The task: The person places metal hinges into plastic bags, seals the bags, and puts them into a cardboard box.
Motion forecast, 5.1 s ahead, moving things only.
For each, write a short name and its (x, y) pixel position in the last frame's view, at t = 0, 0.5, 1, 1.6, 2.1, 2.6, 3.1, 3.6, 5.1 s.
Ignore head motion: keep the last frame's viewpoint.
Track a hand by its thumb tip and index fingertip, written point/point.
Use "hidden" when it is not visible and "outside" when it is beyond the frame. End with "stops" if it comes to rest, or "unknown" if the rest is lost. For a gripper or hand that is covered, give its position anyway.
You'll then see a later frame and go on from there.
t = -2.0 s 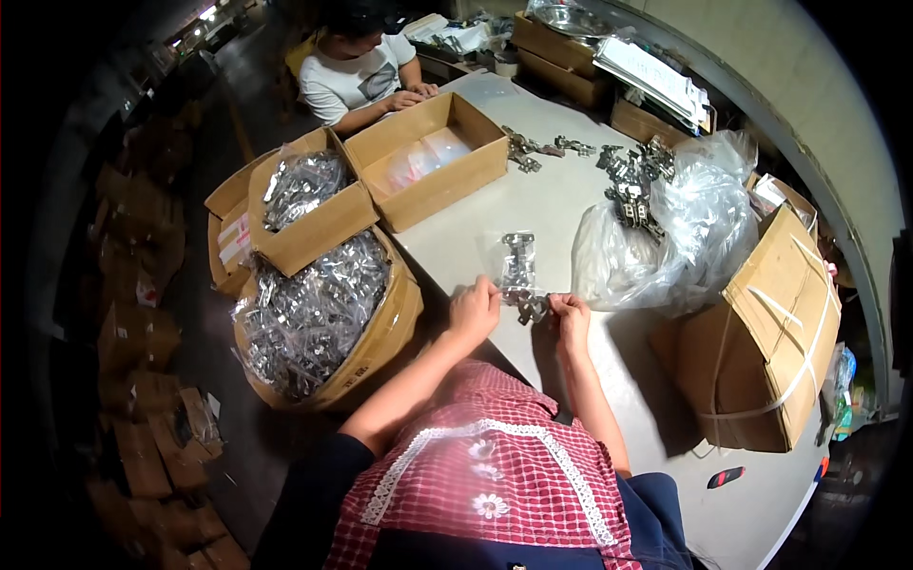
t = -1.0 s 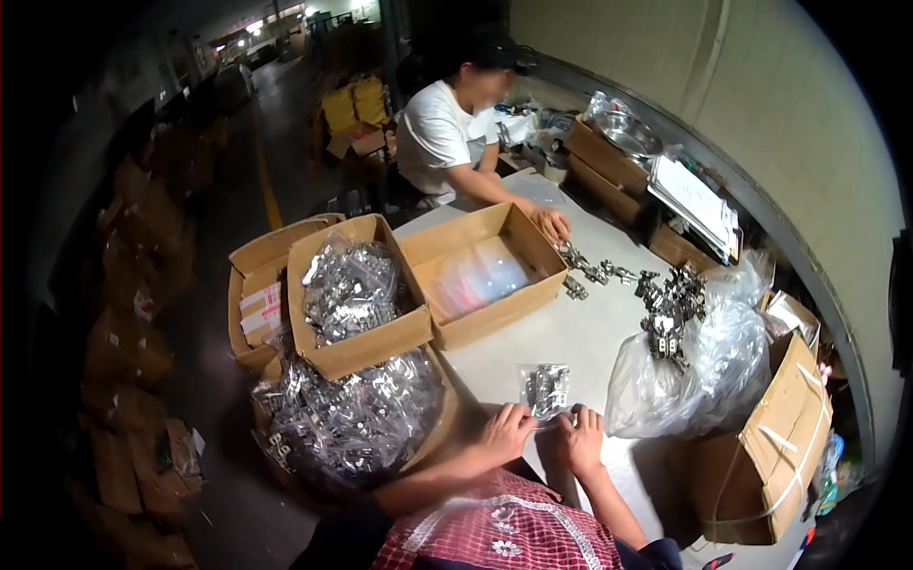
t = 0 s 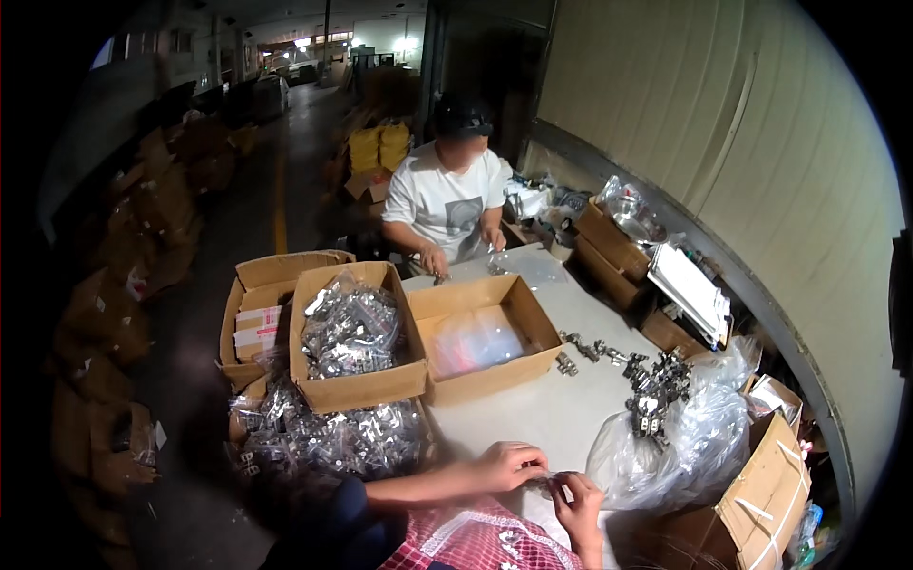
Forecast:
clear zip bag: (549, 486) (536, 468) (507, 435) (509, 432) (431, 353) hidden hidden hidden hidden
clear zip bag: hidden hidden hidden hidden hidden hidden hidden (521, 363) (542, 453)
left hand: (543, 469)/(543, 464) (540, 453)/(538, 449) (508, 415)/(509, 412) (498, 401)/(496, 398) (410, 315)/(409, 315) (409, 256)/(409, 256) (465, 304)/(457, 302) (501, 331)/(543, 328) (562, 441)/(572, 427)
right hand: (555, 483)/(557, 481) (547, 462)/(550, 455) (518, 428)/(525, 417) (538, 430)/(541, 426) (481, 360)/(482, 358) (548, 408)/(545, 412) (540, 427)/(541, 429) (542, 401)/(534, 379) (546, 468)/(545, 474)

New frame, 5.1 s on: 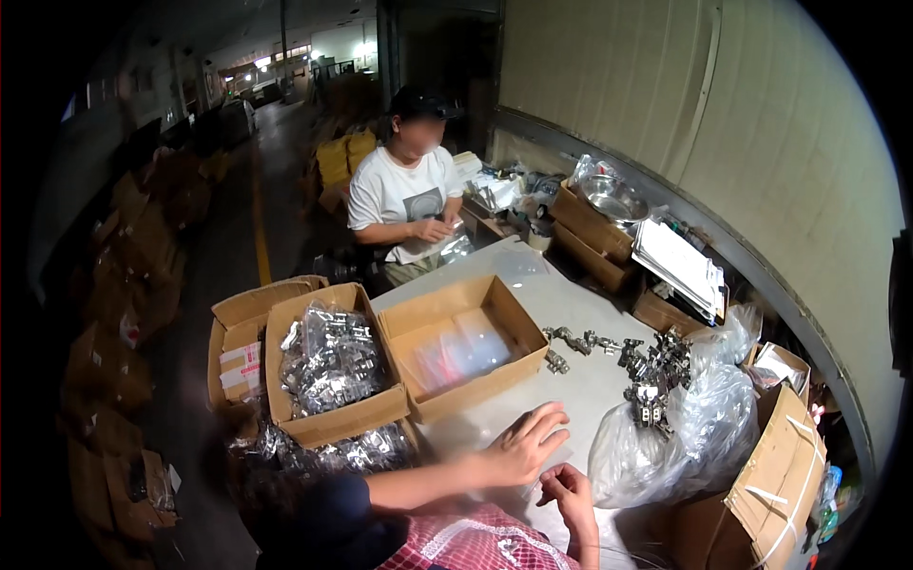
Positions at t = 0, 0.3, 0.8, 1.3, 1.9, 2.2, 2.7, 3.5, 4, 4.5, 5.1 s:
clear zip bag: (534, 463) (516, 494) (517, 438) (517, 423) (542, 401) (540, 415) (557, 439) (567, 451) (553, 418) stops
metal hinge: hidden hidden hidden (646, 396) (589, 427) (584, 460) (551, 475) (575, 458) (562, 416) (560, 422) (562, 424)
metal hinge: hidden hidden hidden hidden hidden hidden hidden hidden hidden (633, 400) (582, 482)
left hand: (552, 450)/(560, 435) (531, 484)/(518, 486) (521, 458)/(513, 458) (499, 419)/(495, 414) (521, 402)/(517, 398) (519, 419)/(516, 414) (531, 443)/(530, 437) (546, 481)/(563, 461) (532, 455)/(543, 437) (540, 460)/(550, 445) (530, 446)/(528, 430)
right hand: (541, 476)/(541, 481) (522, 493)/(523, 496) (550, 479)/(558, 464) (572, 436)/(582, 424) (601, 442)/(593, 444) (577, 477)/(589, 478) (569, 488)/(567, 500) (560, 478)/(569, 483) (576, 439)/(590, 430) (646, 394)/(648, 395) (581, 500)/(598, 496)

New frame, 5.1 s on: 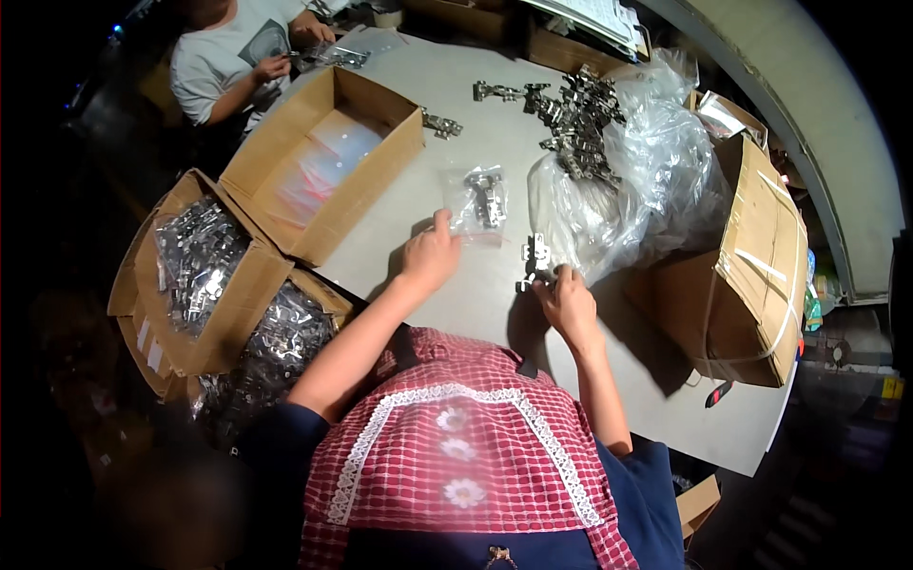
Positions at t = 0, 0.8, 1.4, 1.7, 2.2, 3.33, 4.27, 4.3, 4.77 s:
clear zip bag: (476, 202) (478, 210) (460, 207) (441, 210) (477, 220) (160, 263) hidden hidden hidden
metal hinge: (484, 198) (486, 200) (466, 203) hidden hidden hidden hidden hidden hidden
metal hinge: (535, 262) (483, 256) (455, 218) hidden hidden hidden hidden hidden hidden
clear zip bag: hidden hidden hidden hidden hidden hidden (369, 107) (373, 103) (414, 162)
left hand: (458, 236)/(448, 219) (452, 235)/(445, 233) (445, 250)/(437, 249) (440, 262)/(437, 255) (445, 198)/(446, 195) (110, 262)/(110, 262) (354, 131)/(349, 142) (360, 130)/(354, 143) (393, 174)/(384, 190)
right hand: (542, 285)/(560, 275) (512, 252)/(507, 259) (476, 255)/(483, 253) (469, 255)/(476, 249) (509, 219)/(514, 196) (438, 180)/(436, 178) (486, 237)/(492, 214) (470, 235)/(480, 200) (436, 184)/(437, 179)

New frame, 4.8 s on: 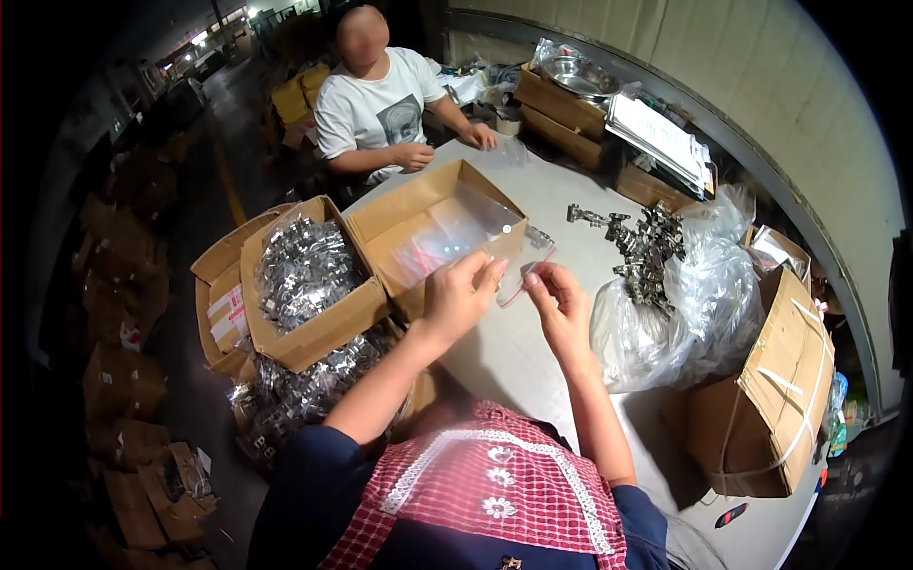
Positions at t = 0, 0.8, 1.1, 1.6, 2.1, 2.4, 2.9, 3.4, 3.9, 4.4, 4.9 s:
clear zip bag: (516, 259) (539, 339) (540, 326) (506, 279) (503, 287) (502, 284) (538, 320) (560, 327) (545, 319) (553, 329) (543, 322)
metal hinge: hidden hidden hidden hidden (618, 295) (632, 289) (559, 330) (562, 337) (552, 318) (556, 325) (550, 314)
left hand: (501, 264)/(489, 274) (539, 327)/(531, 337) (528, 331)/(525, 328) (491, 299)/(488, 294) (496, 305)/(493, 300) (504, 300)/(504, 294) (524, 314)/(521, 316) (552, 356)/(559, 345) (535, 350)/(538, 344) (537, 349)/(540, 340) (514, 343)/(511, 329)
right hand: (528, 281)/(530, 277) (550, 332)/(550, 346) (554, 326)/(556, 304) (563, 297)/(579, 280) (616, 317)/(629, 307) (626, 296)/(638, 299) (576, 335)/(582, 344) (565, 358)/(576, 362) (575, 329)/(583, 327) (621, 297)/(622, 292) (573, 388)/(597, 377)

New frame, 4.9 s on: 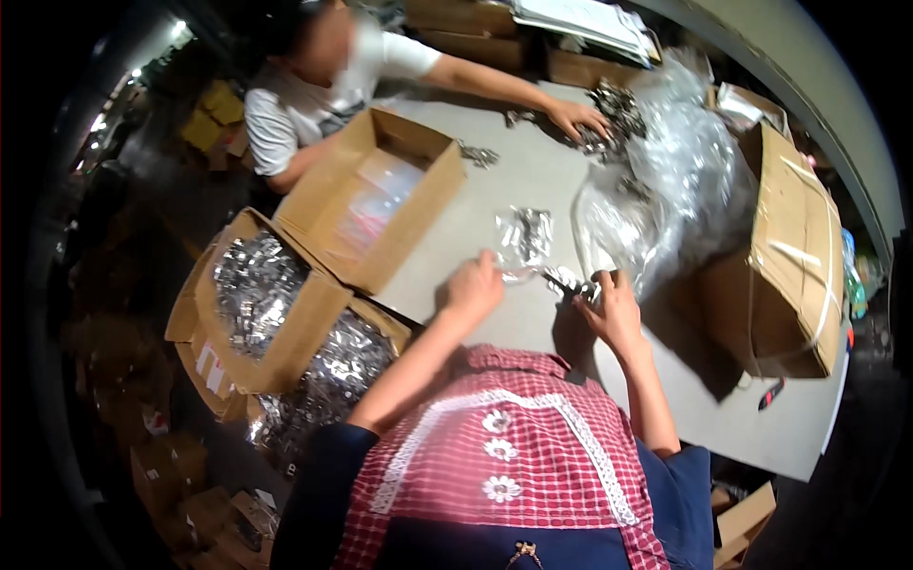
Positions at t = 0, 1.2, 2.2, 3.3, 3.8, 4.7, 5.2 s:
clear zip bag: (522, 242) (525, 246) (531, 257) (248, 287) hidden hidden hidden
metal hinge: (572, 286) (521, 255) hidden hidden hidden hidden hidden
clear zip bag: hidden hidden hidden hidden (398, 185) (486, 229) (515, 242)
left hand: (497, 274)/(490, 260) (513, 287)/(508, 284) (501, 248)/(502, 245) (222, 287)/(227, 282) (391, 176)/(385, 174) (483, 209)/(489, 231) (508, 222)/(503, 222)
right hand: (574, 305)/(597, 287) (552, 279)/(545, 272) (563, 260)/(569, 246) (537, 211)/(536, 213) (531, 253)/(530, 244) (500, 261)/(492, 221) (522, 252)/(516, 230)

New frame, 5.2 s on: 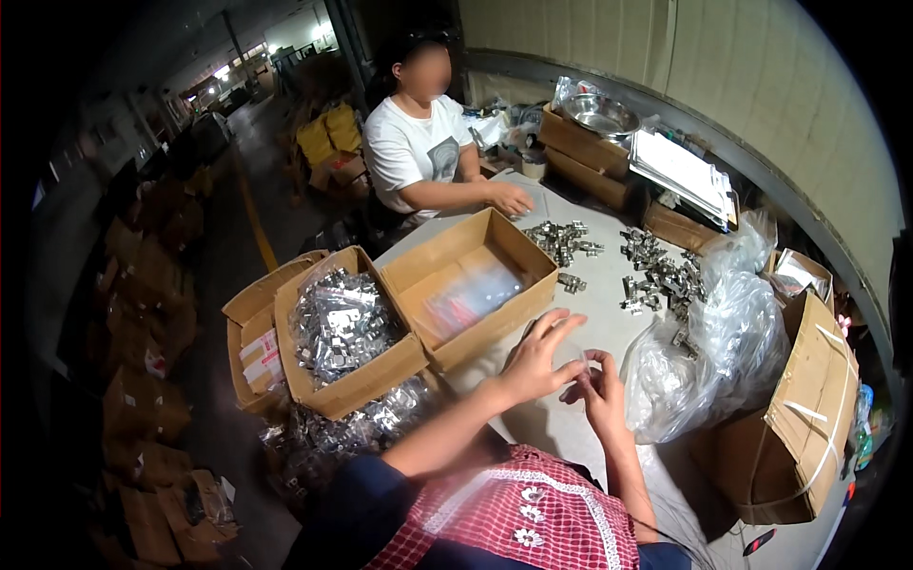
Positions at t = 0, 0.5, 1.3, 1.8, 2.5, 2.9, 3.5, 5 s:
clear zip bag: (578, 366) (574, 399) (563, 411) (578, 418) (573, 348) (569, 333) (555, 333) (556, 354)
metal hinge: (641, 295) (641, 295) (641, 295) (641, 295) (641, 295) (641, 295) (641, 295) (606, 377)
left hand: (579, 349)/(574, 348) (579, 377)/(578, 375) (583, 413)/(566, 419) (573, 405)/(567, 411) (571, 362)/(558, 352) (566, 351)/(561, 347) (538, 352)/(534, 351) (527, 360)/(522, 355)
right hand: (580, 376)/(580, 356) (574, 408)/(576, 409) (568, 420)/(577, 426) (584, 408)/(587, 417) (581, 348)/(591, 352) (583, 345)/(602, 309) (587, 328)/(603, 300) (624, 380)/(613, 350)

